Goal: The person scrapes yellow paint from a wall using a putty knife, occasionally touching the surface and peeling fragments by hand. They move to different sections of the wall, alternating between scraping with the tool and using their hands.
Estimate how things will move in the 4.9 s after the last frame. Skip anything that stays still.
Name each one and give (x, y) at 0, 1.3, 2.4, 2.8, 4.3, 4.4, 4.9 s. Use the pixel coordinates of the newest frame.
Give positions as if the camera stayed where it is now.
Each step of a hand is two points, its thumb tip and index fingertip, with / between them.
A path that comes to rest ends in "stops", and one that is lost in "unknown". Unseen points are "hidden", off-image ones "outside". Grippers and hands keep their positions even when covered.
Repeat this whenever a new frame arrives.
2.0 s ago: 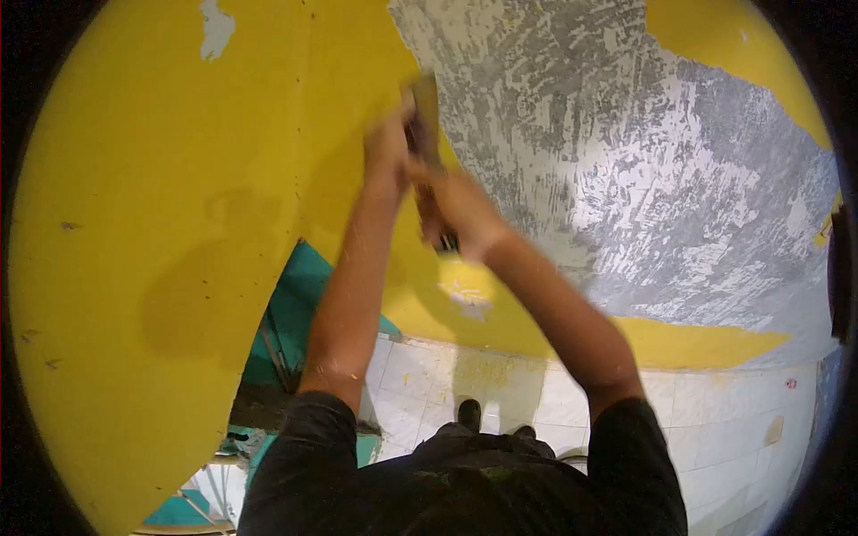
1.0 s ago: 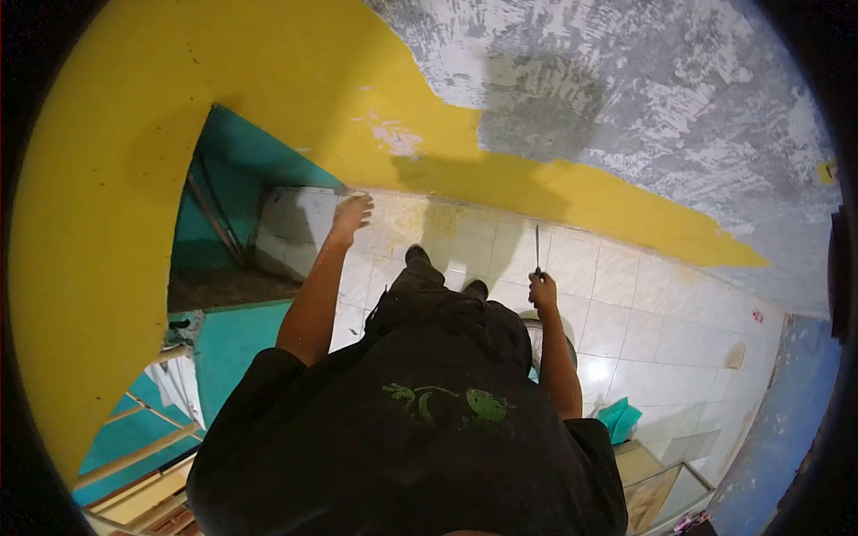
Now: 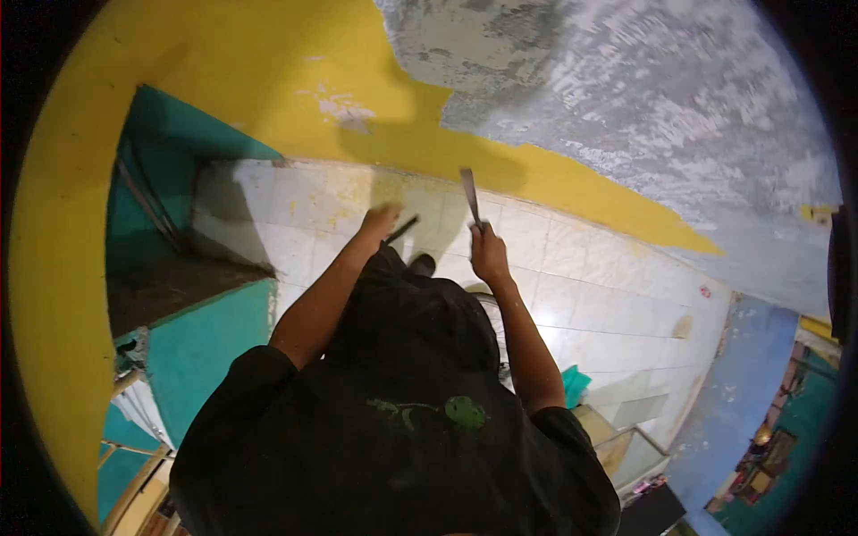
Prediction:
putty knife with black handle: (475, 208) (430, 103) (434, 104) (440, 110) (429, 109) stops
left hand: (395, 208)/(398, 213) (406, 85)/(427, 95) stops
right hand: (475, 232)/(476, 230) (442, 123)/(440, 108) (443, 124)/(442, 115) (445, 128)/(444, 119) (434, 132)/(432, 123) (436, 132)/(435, 124) (432, 127)/(435, 130)

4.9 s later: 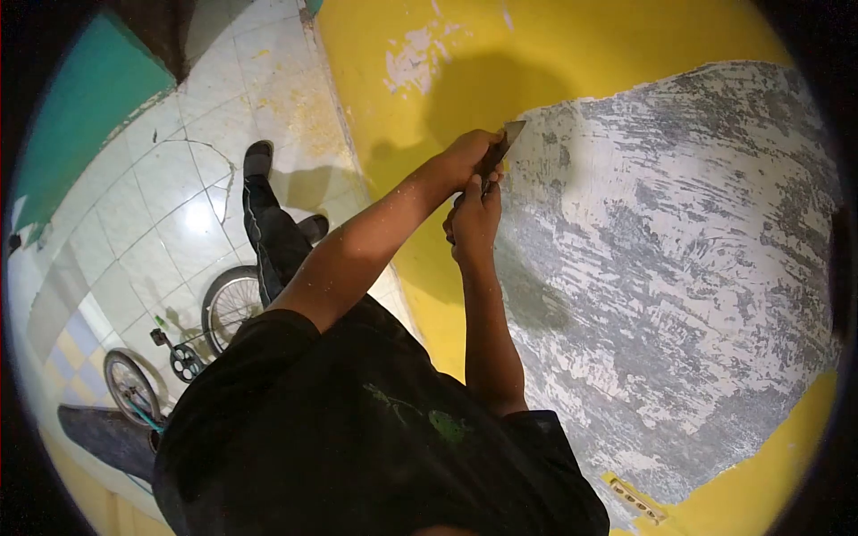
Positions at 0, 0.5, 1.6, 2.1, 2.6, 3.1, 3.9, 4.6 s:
putty knife with black handle: (491, 161) (491, 170) hidden (366, 184) (409, 261) (383, 263) (339, 267) (522, 140)
left hand: (502, 134)/(504, 153) (505, 135)/(506, 155) (209, 207)/(217, 204) (256, 263)/(256, 267) (242, 233)/(235, 240) (234, 181)/(235, 190) (224, 137)/(223, 135) (559, 114)/(542, 141)
right hand: (478, 179)/(474, 182) (478, 179)/(474, 180) (385, 235)/(390, 242) (363, 200)/(371, 206) (399, 262)/(405, 272) (373, 270)/(374, 272) (328, 267)/(321, 273) (499, 139)/(475, 132)

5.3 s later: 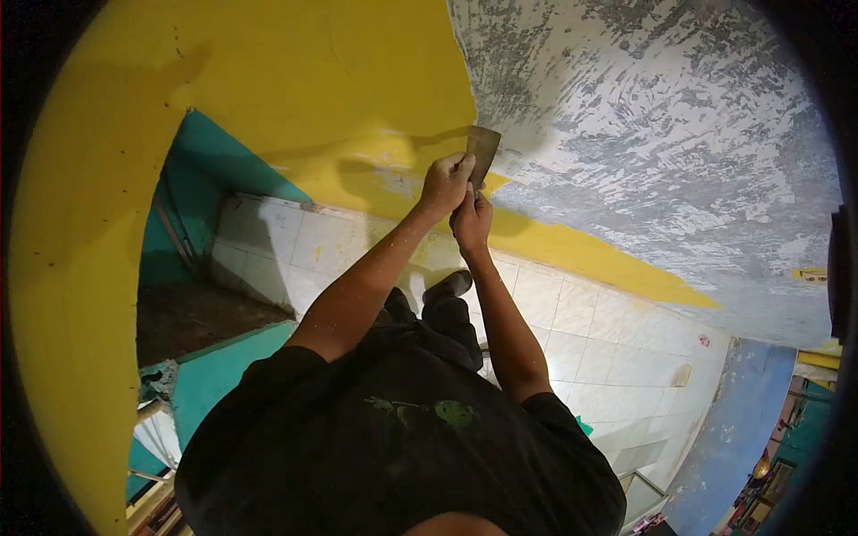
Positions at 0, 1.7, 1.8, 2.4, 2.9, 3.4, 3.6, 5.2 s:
putty knife with black handle: (476, 177) (525, 283) (551, 317) (483, 179) (487, 153) (481, 163) (485, 153) (508, 326)
left hand: (472, 157)/(467, 173) (366, 303)/(361, 299) (339, 316)/(335, 324) (440, 155)/(448, 161) (482, 133)/(496, 155) (478, 147)/(483, 176) (485, 142)/(487, 173) (360, 291)/(357, 290)
right hand: (468, 183)/(459, 204) (510, 291)/(505, 296) (537, 316)/(532, 323) (475, 192)/(472, 203) (467, 171)/(460, 169) (465, 175)/(466, 163) (469, 167)/(464, 165) (492, 331)/(493, 339)

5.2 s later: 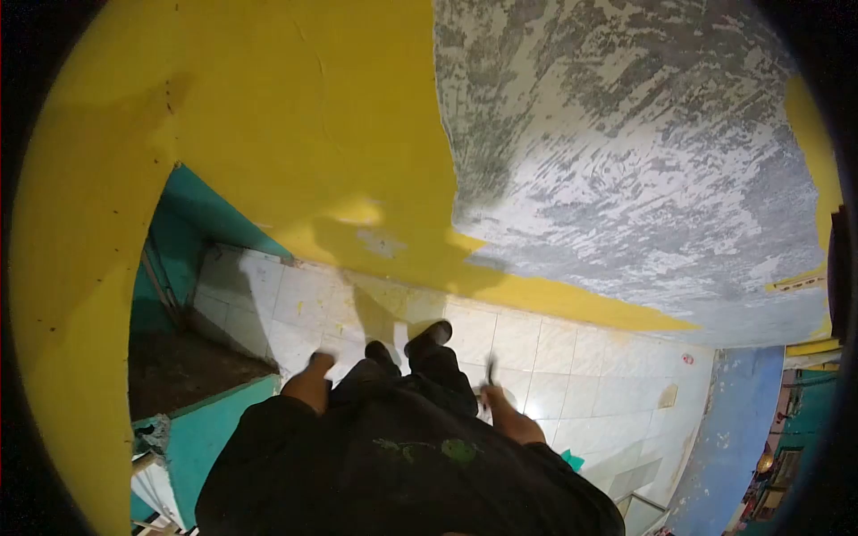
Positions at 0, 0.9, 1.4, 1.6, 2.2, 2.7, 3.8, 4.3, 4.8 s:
putty knife with black handle: (491, 374) (458, 257) (454, 245) (459, 240) (458, 241) (459, 232) (452, 250) (481, 336) (495, 384)
left hand: (346, 350)/(343, 348) (446, 230)/(453, 231) (456, 217)/(461, 244) (464, 214)/(466, 244) (461, 213)/(464, 245) (458, 203)/(464, 237) (456, 213)/(462, 243) (396, 331)/(395, 327) (331, 346)/(330, 353)
right hand: (476, 380)/(477, 387) (449, 275)/(447, 288) (439, 261)/(437, 278) (442, 257)/(440, 269) (441, 257)/(440, 277) (440, 252)/(444, 274) (441, 262)/(440, 280) (473, 353)/(476, 354) (481, 392)/(479, 400)

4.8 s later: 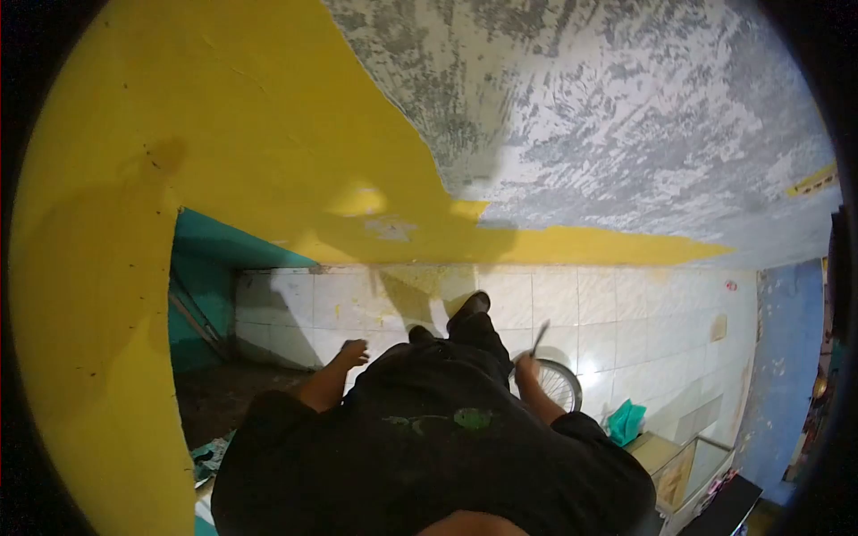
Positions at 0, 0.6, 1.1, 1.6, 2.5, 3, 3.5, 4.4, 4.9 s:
putty knife with black handle: (536, 344) (482, 231) (458, 222) (479, 230) (471, 229) (472, 231) (462, 236) (483, 300) (513, 287)
left hand: (367, 339)/(368, 346) (377, 346)/(379, 351) (391, 338)/(393, 344) (390, 338)/(393, 344) (396, 340)/(398, 346) (399, 340)/(401, 347) (405, 340)/(404, 347) (417, 331)/(421, 333) (431, 340)/(427, 338)
right hand: (523, 354)/(523, 363) (485, 246)/(488, 256) (469, 237)/(476, 248) (480, 243)/(487, 258) (475, 245)/(481, 262) (473, 247)/(478, 263) (462, 257)/(468, 267) (489, 320)/(495, 320) (515, 304)/(517, 308)

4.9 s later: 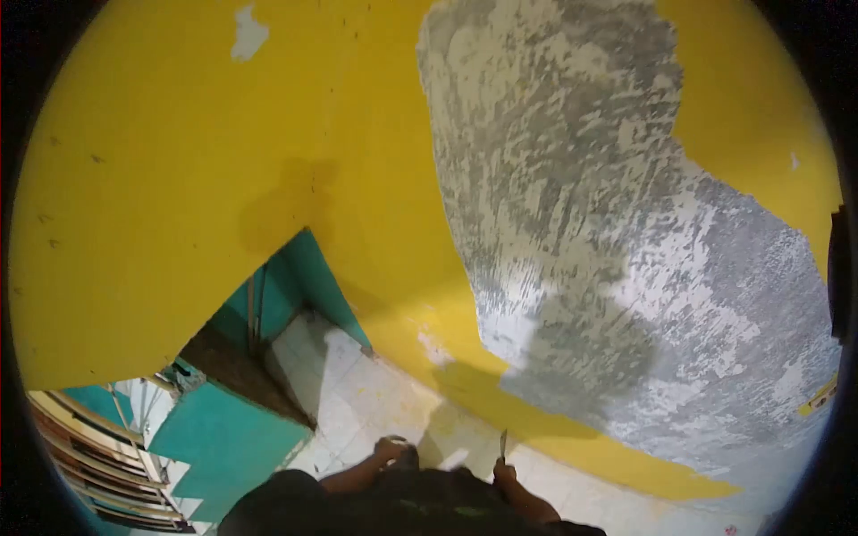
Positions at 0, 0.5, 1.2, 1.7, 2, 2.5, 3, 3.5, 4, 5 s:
putty knife with black handle: (503, 452) (528, 467) (518, 426) (496, 150) (466, 91) (473, 55) (468, 81) (448, 67) (459, 82) (461, 85)
left hand: (407, 443)/(406, 441) (502, 195)/(488, 152) (563, 188)/(569, 136) (492, 94)/(510, 125) (459, 34)/(475, 51) (473, 9)/(488, 27) (474, 26)/(488, 42) (457, 21)/(473, 44) (468, 27)/(474, 49) (467, 24)/(469, 39)
right hand: (495, 465)/(495, 470) (510, 479)/(514, 481) (523, 448)/(520, 448) (482, 177)/(502, 152) (450, 96)/(470, 82) (444, 62)/(467, 56) (439, 69)/(463, 61) (421, 64)/(446, 56) (429, 73)/(441, 75) (438, 76)/(448, 84)

